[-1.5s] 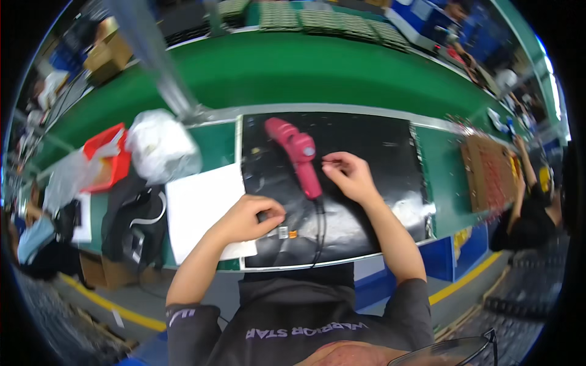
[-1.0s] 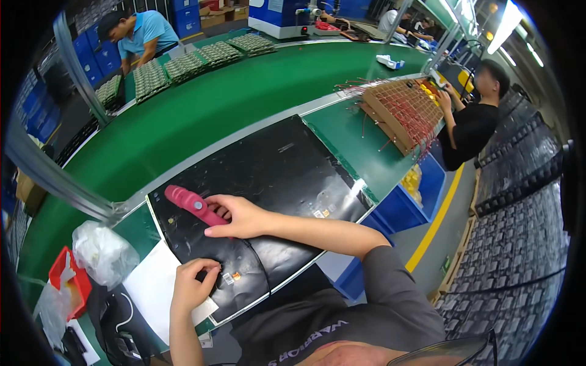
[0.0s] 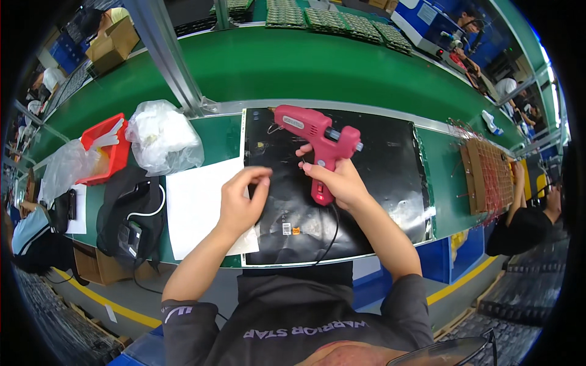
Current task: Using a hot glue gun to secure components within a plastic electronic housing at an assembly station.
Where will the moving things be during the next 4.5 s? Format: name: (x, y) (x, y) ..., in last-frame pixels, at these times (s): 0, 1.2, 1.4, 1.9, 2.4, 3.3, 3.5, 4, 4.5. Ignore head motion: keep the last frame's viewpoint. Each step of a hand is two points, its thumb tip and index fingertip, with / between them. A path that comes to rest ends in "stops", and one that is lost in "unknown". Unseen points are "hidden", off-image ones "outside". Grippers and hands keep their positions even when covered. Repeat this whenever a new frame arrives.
pink hot glue gun: (320, 139) (299, 168) (296, 168) (301, 168) (328, 145) (348, 146) (349, 146) (355, 143) (355, 142)
left hand: (266, 181)/(267, 173) (268, 176)/(267, 172) (269, 177)/(269, 173) (272, 185)/(275, 173) (285, 204)/(289, 199) stops
right hand: (304, 167)/(305, 147) (289, 200)/(284, 176) (286, 200)/(282, 179) (291, 200)/(286, 176) (315, 175)/(308, 155) (345, 171)/(334, 158) (346, 171)/(335, 157) (348, 167)/(340, 151) (345, 166)/(339, 151)

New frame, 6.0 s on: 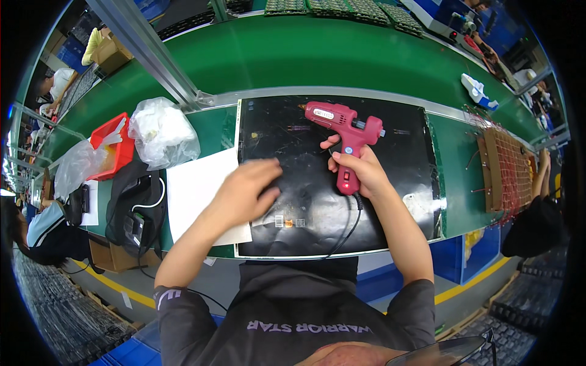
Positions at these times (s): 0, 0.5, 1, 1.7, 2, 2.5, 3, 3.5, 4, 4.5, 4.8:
pink hot glue gun: hidden (348, 129) (347, 129) (347, 129) (347, 129) (347, 128) (344, 130) (405, 143) (451, 185) (448, 194) (443, 190)
white and blue plastic housing: (478, 92) (478, 92) (478, 92) (478, 92) (478, 92) (478, 92) (478, 92) (478, 92) (478, 92) (447, 77) (414, 86)
left hand: (275, 192)/(278, 171) (254, 152)/(256, 137) (254, 154)/(260, 139) (301, 193)/(310, 176) (299, 197)/(307, 180) (300, 196)/(308, 175) (296, 198)/(304, 179) (322, 154)/(328, 140) (419, 88)/(421, 71) (408, 92)/(407, 77) (359, 119)/(356, 101)

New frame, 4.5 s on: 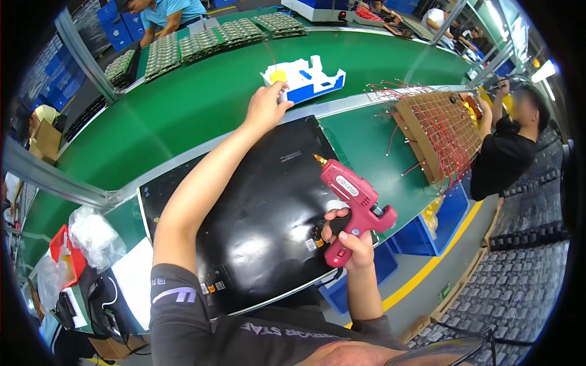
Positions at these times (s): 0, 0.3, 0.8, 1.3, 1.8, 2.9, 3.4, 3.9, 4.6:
pink hot glue gun: (360, 203) (347, 207) (316, 217) (304, 214) (283, 230) (277, 238) stops
white and blue plastic housing: (303, 81) (232, 137) (231, 238) (236, 242) stops
left hand: (291, 105)/(285, 90) (236, 168)/(226, 151) (236, 277)/(230, 261) (209, 232)/(203, 215) (221, 205)/(225, 204) stops
right hand: (341, 236)/(340, 210) (333, 245)/(329, 217) (310, 262)/(299, 230) (299, 256)/(291, 228) (287, 264)/(277, 244) (277, 269)/(276, 257) stops

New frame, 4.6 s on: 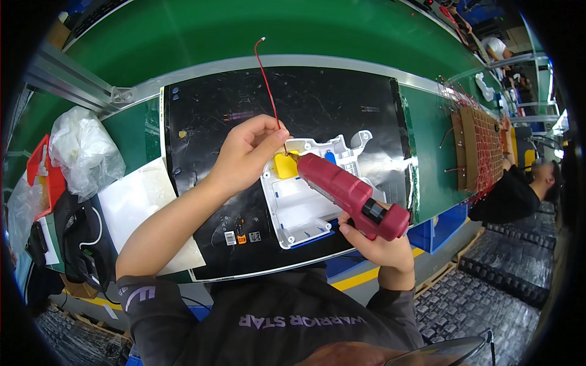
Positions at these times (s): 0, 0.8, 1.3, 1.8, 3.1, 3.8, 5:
pink hot glue gun: (352, 195) (356, 196) (361, 199) (361, 204) (364, 208) (368, 207) (389, 202)
white and blue plastic housing: (312, 189) (312, 189) (312, 189) (312, 189) (312, 189) (318, 192) (321, 27)
left hand: (286, 134)/(285, 136) (286, 135)/(285, 137) (286, 136)/(287, 138) (287, 141)/(288, 143) (288, 143)/(297, 145) (288, 145)/(296, 149) (232, 11)/(236, 10)
right hand: (343, 230)/(345, 219) (345, 233)/(346, 216) (351, 236)/(351, 217) (350, 240)/(351, 224) (353, 243)/(353, 228) (355, 244)/(355, 227) (371, 240)/(372, 221)

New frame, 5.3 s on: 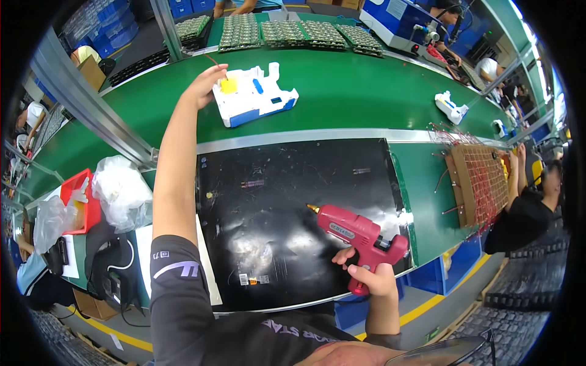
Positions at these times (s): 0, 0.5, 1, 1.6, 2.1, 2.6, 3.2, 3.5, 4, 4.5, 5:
pink hot glue gun: (363, 238) (348, 232) (349, 220) (343, 206) (352, 205) (349, 208) (350, 208) (349, 208) (353, 209) (343, 216) (337, 220)
white and blue plastic housing: (253, 95) (152, 117) stops
left hand: (228, 72)/(229, 66) (191, 81)/(189, 80) (217, 243)/(216, 217) (205, 239)/(210, 224) (202, 240)/(210, 226) (200, 259)/(197, 239) (221, 276)/(223, 260) (250, 273)/(254, 258) (241, 243)/(244, 234) (241, 258)/(246, 246) (362, 117)/(365, 109)
right hand: (350, 270)/(348, 252) (340, 263)/(335, 248) (339, 249)/(336, 233) (332, 231)/(328, 220) (345, 235)/(340, 220) (343, 237)/(339, 222) (345, 238)/(339, 221) (343, 238)/(338, 222) (347, 239)/(343, 223) (333, 242)/(328, 229) (325, 248)/(323, 228)

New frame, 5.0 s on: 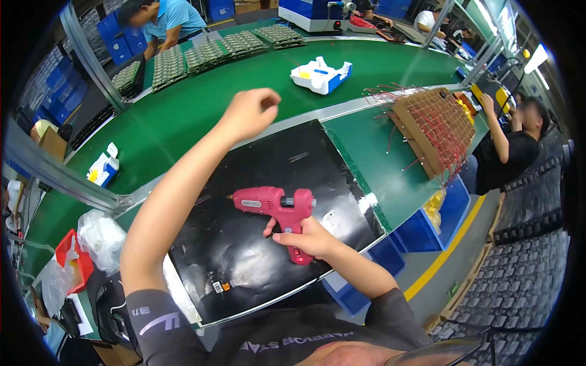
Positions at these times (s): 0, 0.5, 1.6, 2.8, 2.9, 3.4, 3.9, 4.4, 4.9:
pink hot glue gun: (279, 210) (278, 213) (297, 213) (291, 202) (294, 204) (293, 216) (282, 234) stops
white and blue plastic housing: (320, 76) (313, 77) (226, 180) (243, 236) stops
left hand: (274, 109)/(276, 101) (320, 93)/(315, 84) (221, 222)/(219, 210) (222, 205)/(216, 196) (222, 203)/(221, 198) (234, 208)/(238, 206) stops
right hand: (276, 239)/(269, 221) (273, 240)/(266, 222) (307, 253)/(291, 236) (293, 241)/(284, 222) (295, 241)/(285, 221) (295, 250)/(284, 228) (286, 263)/(282, 250) stops

